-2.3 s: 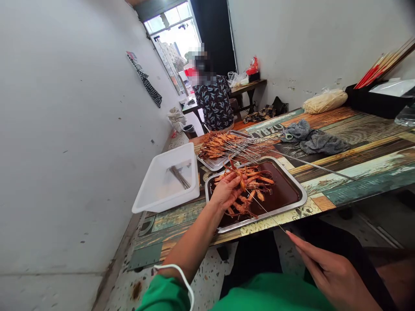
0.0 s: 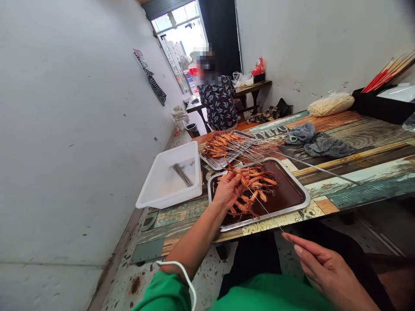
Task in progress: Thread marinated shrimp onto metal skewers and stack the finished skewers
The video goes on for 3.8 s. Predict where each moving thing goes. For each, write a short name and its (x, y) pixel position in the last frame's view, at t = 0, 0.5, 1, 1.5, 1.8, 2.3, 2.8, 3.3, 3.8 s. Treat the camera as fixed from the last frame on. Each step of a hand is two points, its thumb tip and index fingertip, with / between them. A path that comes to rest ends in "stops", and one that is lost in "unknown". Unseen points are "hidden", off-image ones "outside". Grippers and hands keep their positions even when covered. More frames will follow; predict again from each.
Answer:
right hand: (294, 247)/(280, 235) (296, 249)/(280, 238) (293, 249)/(283, 237) (297, 253)/(284, 237) (301, 254)/(288, 237) (301, 256)/(286, 239) (300, 254)/(287, 237) (296, 243)/(283, 235) (287, 239)/(277, 222)

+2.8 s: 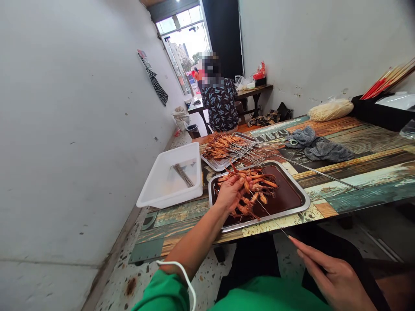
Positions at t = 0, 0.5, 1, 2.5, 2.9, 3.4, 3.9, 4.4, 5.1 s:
thin metal skewer: (268, 213) (268, 213) (265, 204) (271, 208) stops
marinated orange shrimp: (246, 185) (245, 185) (248, 184) (249, 186) (250, 187) (252, 190) stops
left hand: (245, 179)/(245, 177) (245, 179)/(245, 177) (245, 177)/(244, 178) (248, 178)/(247, 178) (250, 180)/(249, 180) (252, 184)/(253, 183) (255, 185)/(254, 184) stops
right hand: (299, 256)/(287, 239) (296, 245)/(283, 237) (287, 241)/(277, 224) (304, 243)/(288, 224) (303, 242)/(288, 225) (301, 232)/(285, 228) (298, 239)/(284, 233) (307, 247)/(287, 230) (301, 244)/(285, 228)

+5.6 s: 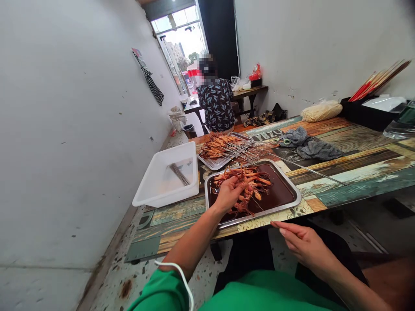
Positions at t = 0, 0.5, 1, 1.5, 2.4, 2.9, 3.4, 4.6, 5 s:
thin metal skewer: (261, 207) (260, 206) (262, 203) (263, 204) (264, 203) (263, 200) stops
left hand: (250, 183)/(249, 183) (247, 181)/(247, 182) (243, 177)/(243, 179) (246, 179)/(246, 180) (245, 177)/(247, 182) (245, 177)/(249, 181) (245, 178)/(250, 182) (245, 179)/(254, 175) (243, 177)/(247, 179)
right hand: (282, 230)/(271, 224) (281, 229)/(269, 223) (285, 233)/(273, 216) (285, 232)/(273, 220) (280, 228)/(271, 215) (278, 220)/(269, 210) (279, 220)/(270, 210) (277, 217)/(267, 204) (278, 219)/(271, 205)

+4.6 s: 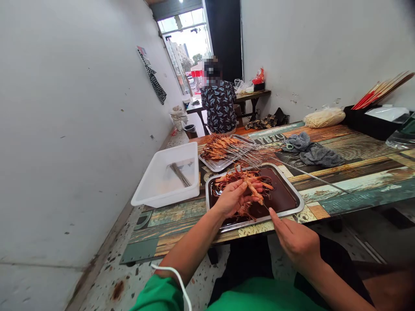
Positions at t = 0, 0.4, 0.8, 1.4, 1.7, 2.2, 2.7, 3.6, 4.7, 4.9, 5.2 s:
thin metal skewer: (263, 204) (264, 205) (270, 190) (273, 170) (288, 194) (289, 186) (287, 192) (300, 191) (231, 148) hidden hidden
marinated orange shrimp: (254, 191) (252, 192) (256, 180) (263, 165) (278, 187) (276, 179) (276, 185) (286, 180) (217, 143) hidden hidden
left hand: (249, 183)/(258, 179) (247, 181)/(250, 182) (249, 184)/(250, 183) (247, 185)/(252, 184) (249, 188)/(254, 186) (247, 187)/(253, 184) (246, 187)/(252, 185) (246, 187)/(252, 184) (244, 186)/(251, 183) stops
right hand: (280, 223)/(269, 210) (281, 225)/(273, 211) (285, 203)/(276, 196) (290, 185)/(283, 177) (312, 210)/(299, 201) (306, 198)/(301, 198) (304, 208)/(293, 202) (326, 213)/(314, 200) (233, 151)/(233, 146) (243, 150)/(242, 145) (305, 163)/(306, 159)

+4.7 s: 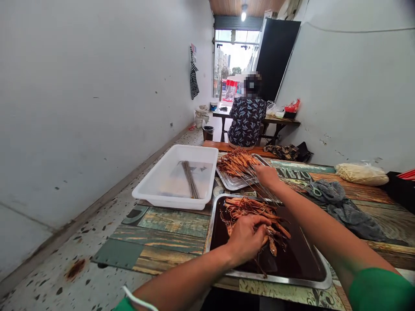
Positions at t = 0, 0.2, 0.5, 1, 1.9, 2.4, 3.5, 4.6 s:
thin metal skewer: (351, 251) (351, 251) (351, 251) (371, 274) outside outside (312, 284) (303, 282)
marinated orange shrimp: hidden hidden hidden hidden hidden (266, 238) (266, 216) (264, 215)
left hand: (265, 228)/(273, 226) (264, 226)/(273, 225) (266, 227)/(272, 225) (257, 215)/(260, 211) (254, 245)/(251, 244) (262, 249)/(262, 246) (267, 214)/(270, 213) (265, 212)/(267, 214)
right hand: (255, 175)/(256, 169) (267, 179)/(267, 172) (339, 225)/(339, 218) unknown

